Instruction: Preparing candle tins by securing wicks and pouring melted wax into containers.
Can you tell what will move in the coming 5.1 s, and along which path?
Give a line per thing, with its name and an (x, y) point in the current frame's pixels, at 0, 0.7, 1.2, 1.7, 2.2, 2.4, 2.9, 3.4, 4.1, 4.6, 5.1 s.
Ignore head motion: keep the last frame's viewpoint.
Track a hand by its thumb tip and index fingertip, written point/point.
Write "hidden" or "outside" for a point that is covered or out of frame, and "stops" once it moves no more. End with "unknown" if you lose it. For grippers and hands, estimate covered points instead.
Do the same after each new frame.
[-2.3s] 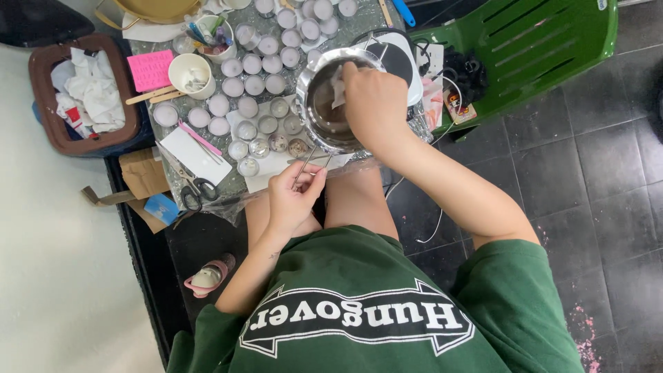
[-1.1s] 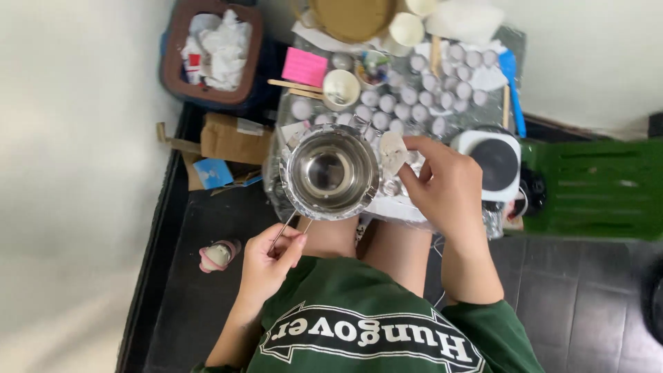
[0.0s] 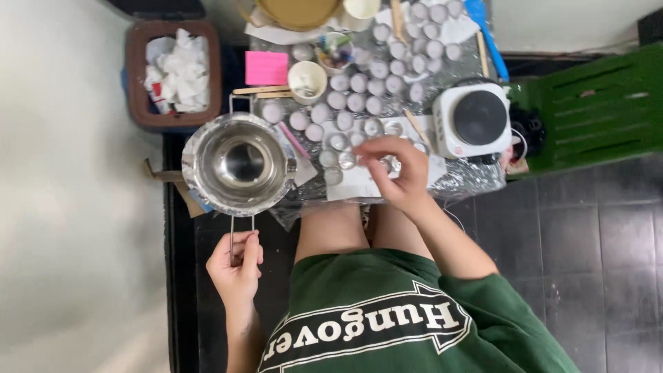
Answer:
steel melting pot with wire handle: (239, 164) (481, 149) (494, 145) (517, 148) (535, 146) (525, 150) stops
wooden craft stick: (416, 127) (416, 127) (416, 127) (416, 127) (416, 127) (416, 127) (416, 127) (416, 127) (416, 127) (425, 154) (398, 220)
left hand: (254, 235)/(255, 234) (416, 210)/(418, 208) (426, 204)/(429, 202) (445, 232)/(451, 216) (455, 220)/(465, 221) (450, 221)/(461, 222) (387, 232)/(396, 224) (347, 206)/(345, 200) (392, 153)/(395, 149) (408, 133)/(408, 131) (371, 221)/(370, 216)
right hand: (369, 156)/(367, 142) (498, 215)/(493, 212) (477, 215)/(473, 212) (471, 224)/(469, 227) (468, 223)/(468, 226) (467, 224)/(468, 228) (530, 265)/(532, 269) (400, 231)/(408, 229) (422, 208)/(426, 205) (422, 218)/(424, 213) (398, 222)/(392, 215)

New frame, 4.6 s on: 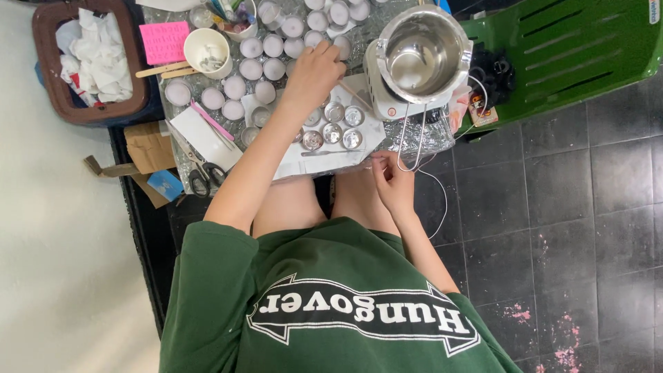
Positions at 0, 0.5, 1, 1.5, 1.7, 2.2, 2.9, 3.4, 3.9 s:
wooden craft stick: (354, 95) (336, 170) (343, 144) (280, 148) (278, 146) (291, 142) (297, 142) (296, 137) (295, 133)
small round candle tin: (264, 157) (264, 157) (264, 157) (260, 153) (262, 151) (270, 147) (273, 145) stops
left hand: (335, 79)/(335, 77) (316, 180)/(314, 176) (306, 187)/(300, 174) (308, 191)/(302, 181) (308, 191)/(303, 182) (296, 185)/(290, 175) (285, 164)/(265, 155) (270, 173)/(266, 173) (263, 168)/(259, 167)
right hand: (374, 161)/(375, 156) (347, 172)/(340, 167) (359, 146)/(354, 142) (289, 148)/(285, 143) (288, 144)/(284, 144) (300, 136)/(296, 138) (301, 137)/(300, 136) (296, 134)/(297, 132) (299, 126)/(300, 125)

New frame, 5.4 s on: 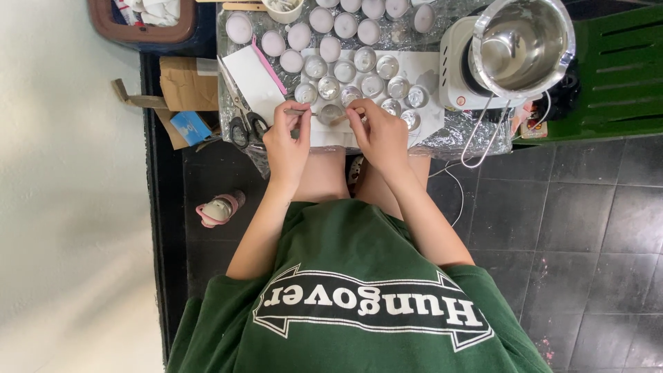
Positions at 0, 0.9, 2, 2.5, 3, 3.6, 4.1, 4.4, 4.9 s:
metal tweezers: (298, 112) (313, 114) (314, 115) (313, 113) (314, 114) (316, 111) (316, 111) (314, 110) (297, 110)
left hand: (308, 112)/(298, 105) (318, 114)/(314, 101) (320, 113)/(317, 101) (320, 112)/(317, 101) (321, 112)/(318, 102) (319, 111)/(316, 99) (319, 111)/(317, 99) (319, 110)/(314, 99) (307, 110)/(299, 100)

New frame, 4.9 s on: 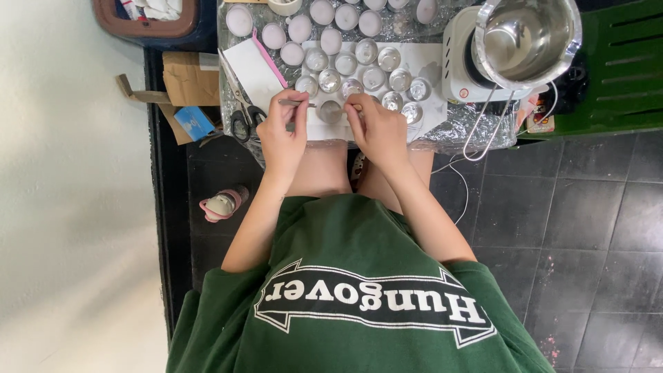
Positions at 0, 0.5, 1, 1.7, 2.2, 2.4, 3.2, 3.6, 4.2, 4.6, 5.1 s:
wooden craft stick: (351, 107) (351, 110) (343, 122) (348, 133) (393, 139) (409, 139) (397, 122) (393, 94) (387, 127) (352, 125) (359, 127)
metal tweezers: (297, 104) (277, 107) (297, 112) (303, 116) (308, 119) (315, 117) (309, 118) stops
left hand: (307, 104)/(299, 94) (288, 107)/(281, 99) (305, 114)/(298, 104) (310, 117)/(303, 108) (316, 119)/(307, 109) (324, 118)/(316, 108) (317, 119)/(309, 108) stops
right hand: (347, 106)/(350, 103) (354, 107)/(356, 104) (342, 126)/(344, 119) (350, 141)/(350, 136) (405, 150)/(404, 141) (415, 148)/(414, 140) (409, 133)/(406, 121) (403, 104)/(401, 92) (396, 136)/(394, 125) (353, 128)/(350, 117) (363, 131)/(360, 121)

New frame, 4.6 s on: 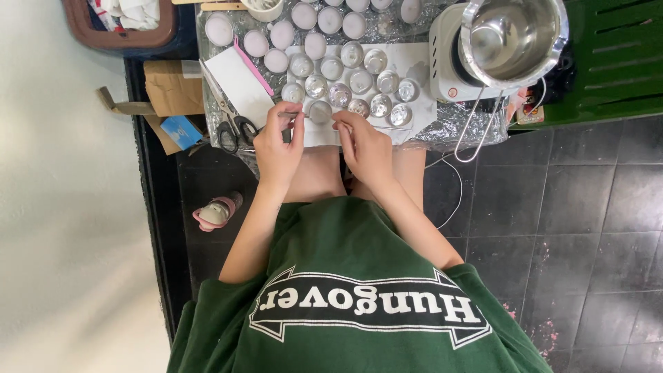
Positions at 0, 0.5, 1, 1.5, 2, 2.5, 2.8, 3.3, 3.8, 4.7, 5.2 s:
wooden craft stick: (340, 123) (347, 124) (346, 119) (345, 121) (386, 94) (383, 91) (381, 90) (381, 95) (376, 90) (384, 76) (386, 79)
metal tweezers: (294, 114) (294, 116) (293, 115) (297, 118) (322, 86) (318, 89) (317, 93) (316, 93) (314, 95) (309, 97) (304, 104)
left hand: (301, 114)/(291, 104) (303, 117)/(293, 106) (302, 116)/(292, 106) (305, 117)/(295, 108) (332, 88)/(323, 74) (329, 92)/(321, 80) (327, 95)/(319, 83) (326, 96)/(318, 83) (326, 98)/(316, 84) (321, 100)/(311, 88) (313, 103)/(305, 91)
right hand: (341, 126)/(338, 115) (351, 128)/(348, 118) (354, 127)/(350, 119) (356, 130)/(353, 120) (392, 100)/(394, 89) (386, 92)/(384, 82) (379, 85)/(375, 80) (383, 95)/(381, 91) (379, 86)/(377, 86) (393, 70)/(392, 68) (394, 76)/(390, 74)

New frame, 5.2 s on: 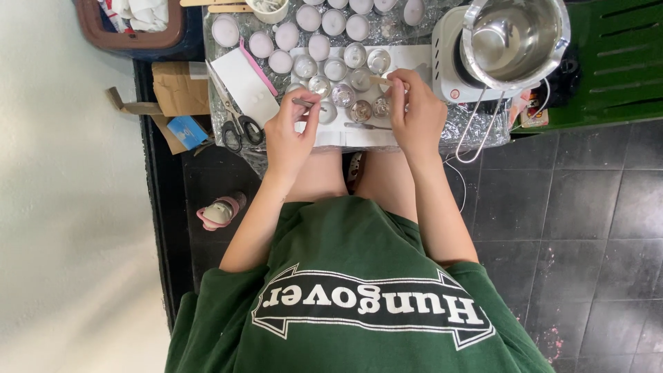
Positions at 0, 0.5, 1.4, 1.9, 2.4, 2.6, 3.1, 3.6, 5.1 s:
wooden craft stick: (388, 82) (362, 119) (335, 110) (345, 113) (360, 116) (368, 113) (400, 129) (427, 130) (413, 119)
metal tweezers: (308, 105) (292, 115) (298, 115) (298, 115) (288, 119) (286, 119) (279, 117) (278, 126) (295, 117)
left hand: (317, 105)/(309, 93) (300, 114)/(290, 106) (305, 115)/(295, 106) (307, 116)/(296, 106) (296, 120)/(287, 110) (293, 120)/(283, 110) (277, 117)/(270, 110) (278, 131)/(269, 130) (289, 131)/(282, 130)
right hand: (397, 79)/(393, 77) (373, 119)/(368, 114) (340, 120)/(337, 115) (355, 116)/(350, 111) (377, 118)/(370, 111) (387, 120)/(386, 120) (412, 146)/(409, 145) (432, 152)/(432, 152) (419, 146)/(433, 142)

